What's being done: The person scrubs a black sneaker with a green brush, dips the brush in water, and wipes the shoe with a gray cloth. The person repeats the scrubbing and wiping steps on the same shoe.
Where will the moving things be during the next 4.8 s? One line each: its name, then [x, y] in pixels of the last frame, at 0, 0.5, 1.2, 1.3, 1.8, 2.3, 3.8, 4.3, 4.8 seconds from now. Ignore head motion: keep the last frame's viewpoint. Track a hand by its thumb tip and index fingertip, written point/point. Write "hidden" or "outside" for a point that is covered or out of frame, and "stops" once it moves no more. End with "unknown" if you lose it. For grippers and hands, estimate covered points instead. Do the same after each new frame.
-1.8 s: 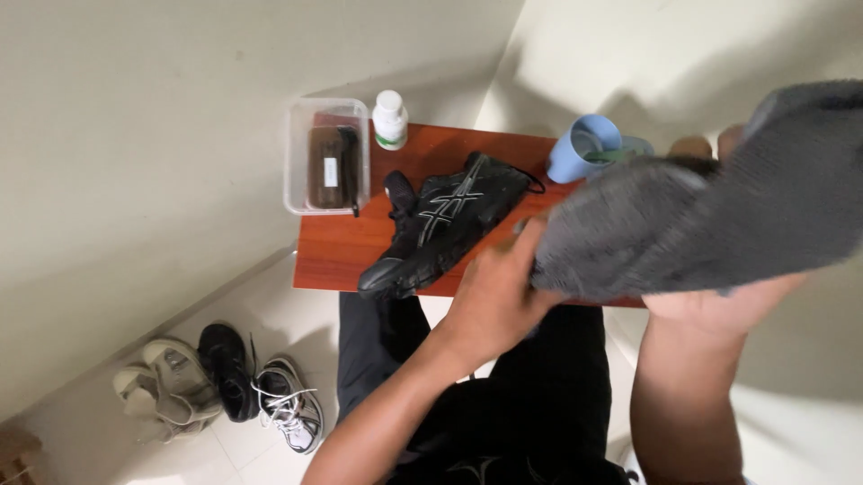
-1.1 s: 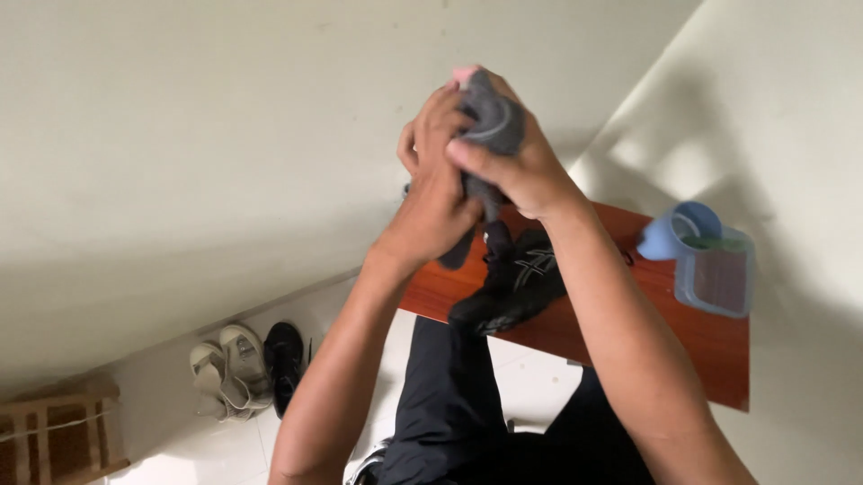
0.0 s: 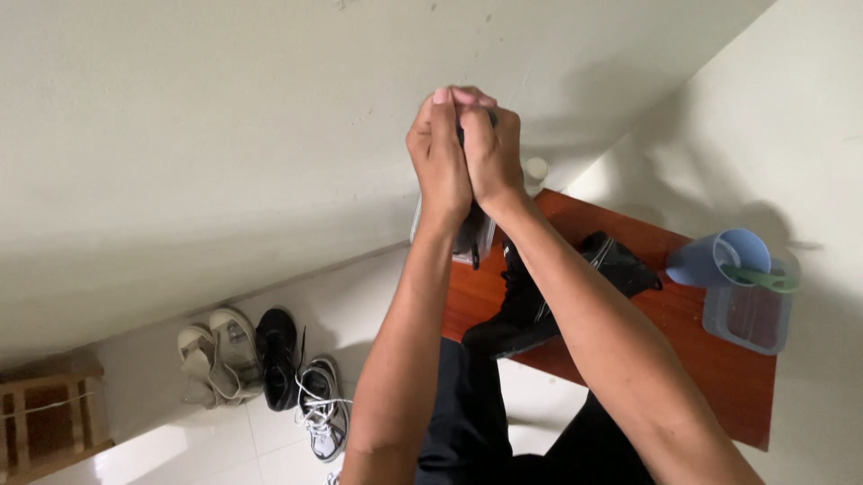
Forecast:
gray cloth: [465, 128] [468, 112] [466, 92] [459, 95] [470, 97] [491, 111] [499, 104] [495, 105] [445, 101]
left hand: [440, 91]/[480, 105] [503, 144]/[456, 78] [467, 86]/[467, 93] [446, 81]/[462, 97] [468, 75]/[456, 94] [487, 88]/[476, 98] [480, 96]/[473, 111] [475, 104]/[476, 106] [433, 108]/[434, 114]
right hand: [463, 107]/[449, 138] [504, 81]/[450, 95] [435, 185]/[429, 141] [432, 189]/[426, 147] [419, 187]/[412, 148] [424, 195]/[416, 161] [488, 165]/[478, 166] [485, 170]/[470, 136] [484, 138]/[443, 105]

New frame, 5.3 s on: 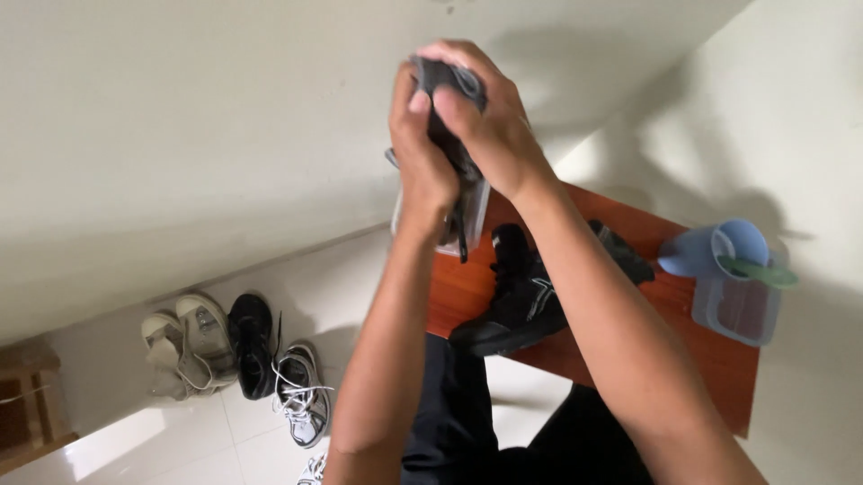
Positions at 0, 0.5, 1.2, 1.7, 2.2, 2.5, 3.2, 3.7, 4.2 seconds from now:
gray cloth: [450, 97] [475, 89] [453, 109] [459, 110] [462, 84] [437, 65] [461, 68] [448, 76] [456, 62]
left hand: [413, 91]/[454, 84] [402, 113]/[428, 51] [442, 97]/[435, 56] [479, 95]/[450, 52] [498, 112]/[465, 64] [476, 72]/[453, 73] [483, 57]/[474, 73] [477, 69]/[468, 75] [474, 68]/[466, 70]
right hand: [417, 76]/[408, 25] [430, 83]/[429, 96] [465, 64]/[447, 111] [468, 60]/[454, 112] unknown

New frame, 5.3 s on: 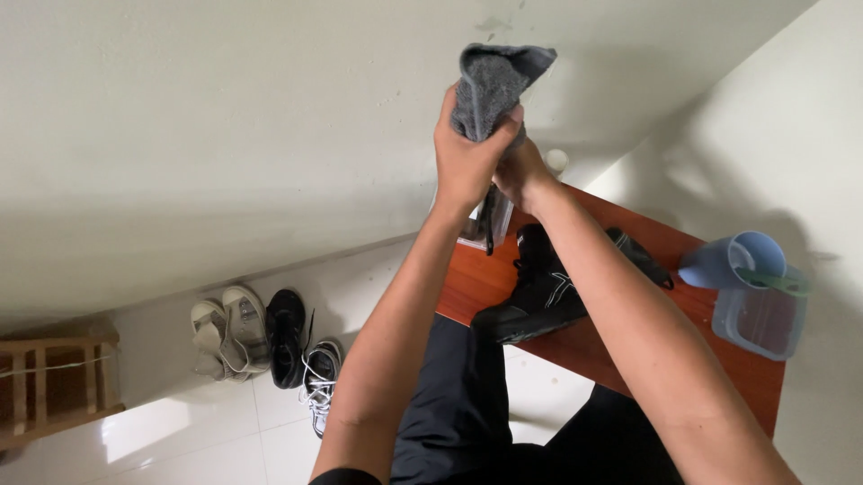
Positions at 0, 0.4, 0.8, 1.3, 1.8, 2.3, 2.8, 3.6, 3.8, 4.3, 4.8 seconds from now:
gray cloth: [491, 92] [484, 84] [490, 76] [475, 115] [574, 159] [706, 251] outside [744, 307] [736, 333] [684, 335] [740, 358]
left hand: [516, 114]/[489, 83] [510, 105]/[473, 66] [496, 98]/[460, 53] [482, 81]/[453, 86] [496, 63]/[471, 105] [734, 171]/[660, 198] outside [720, 148]/[637, 175] [676, 150]/[601, 188] [592, 201]/[617, 220] [708, 217]/[692, 239]
right hand: [498, 106]/[480, 110] [508, 87]/[464, 112] [500, 125]/[469, 95] [478, 149]/[480, 137] [671, 105]/[612, 106] [774, 159]/[711, 180] outside outside outside outside/[852, 287] outside

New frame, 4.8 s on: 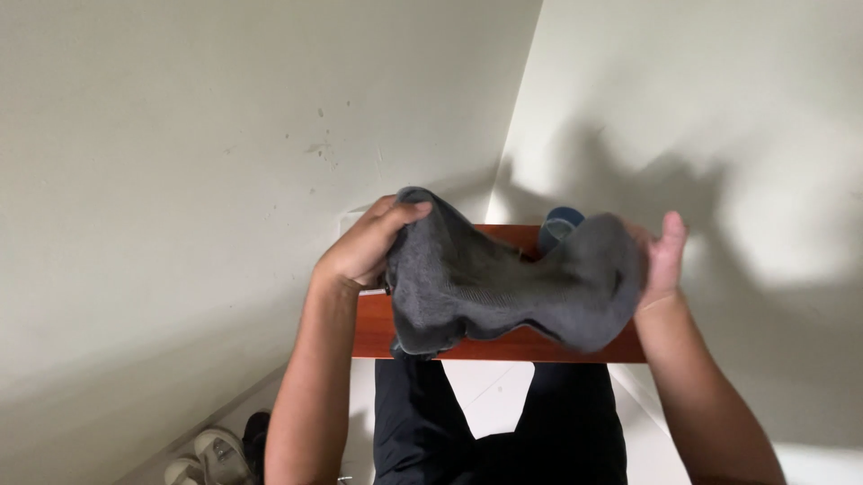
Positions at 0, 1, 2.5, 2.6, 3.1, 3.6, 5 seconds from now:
gray cloth: [510, 280] [598, 290] [542, 330] [539, 325] [492, 287] [534, 313] [510, 266]
black sneaker with white side stripes: [427, 311] [427, 311] [427, 311] [427, 311] [427, 311] [427, 311] [462, 298]
left hand: [430, 208]/[439, 222] [493, 348]/[520, 330] [477, 242]/[486, 219] [515, 234]/[518, 236] [464, 217]/[463, 236] [481, 238]/[454, 237] [483, 357]/[442, 318]
right hand: [669, 219]/[611, 233] [701, 229]/[672, 234] [654, 203]/[631, 219] [562, 202]/[560, 216] [518, 369]/[512, 315] [594, 259]/[584, 252] [511, 265]/[527, 257]

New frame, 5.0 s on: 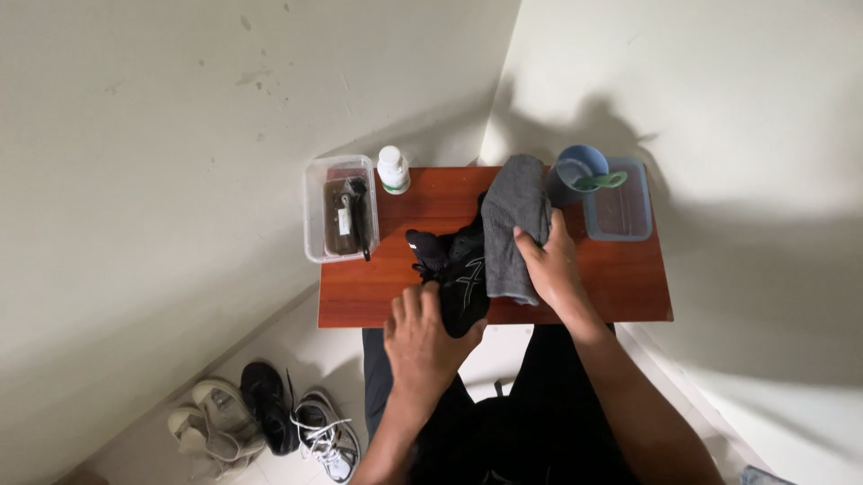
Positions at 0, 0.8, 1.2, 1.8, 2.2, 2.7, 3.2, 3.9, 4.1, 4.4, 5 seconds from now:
gray cloth: [515, 226] [557, 280] [580, 270] [572, 262] [597, 283] [543, 279] [557, 263] [458, 302] [437, 314] [503, 268] [531, 284]
black sneaker with white side stripes: [458, 269] [458, 269] [446, 272] [450, 266] [490, 264] [479, 249] [472, 254] [485, 238] [480, 245] [484, 242] [479, 260]
left hand: [483, 333]/[435, 290] [426, 329]/[393, 278] [529, 277]/[515, 269] [527, 281]/[523, 276] [518, 334]/[528, 334] [517, 328]/[466, 283] [464, 322]/[414, 284] [462, 322]/[426, 280] [459, 325]/[440, 302] [452, 326]/[445, 306] [459, 333]/[434, 318]
right hand: [516, 226]/[536, 214] [562, 279]/[571, 256] [580, 269]/[599, 251] [577, 266]/[594, 237] [604, 286]/[606, 261] [552, 282]/[550, 261] [561, 264]/[564, 238] [473, 308]/[466, 276] [460, 321]/[443, 290] [478, 273]/[463, 262] [576, 292]/[536, 279]

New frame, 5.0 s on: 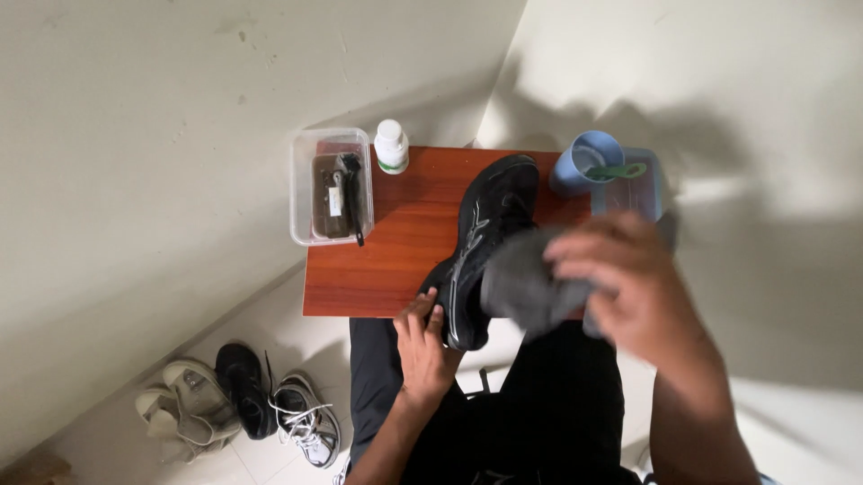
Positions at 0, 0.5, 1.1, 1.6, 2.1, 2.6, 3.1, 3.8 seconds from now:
gray cloth: [553, 276] [649, 247] [625, 273] [611, 268] stops
black sneaker with white side stripes: [483, 245] [457, 243] stops
left hand: [461, 323]/[436, 307] [465, 332]/[407, 313] [591, 295]/[595, 268] [584, 266]/[591, 254] [595, 285]/[584, 251] [600, 233]/[598, 187] [595, 232]/[589, 192] [594, 237]/[586, 204]
right hand: [602, 287]/[561, 271] [669, 249]/[692, 230] [619, 293]/[639, 298] [647, 219]/[671, 208] [639, 161]/[633, 157] [635, 166]/[637, 164] [647, 200]/[654, 194] [608, 168]/[623, 173]

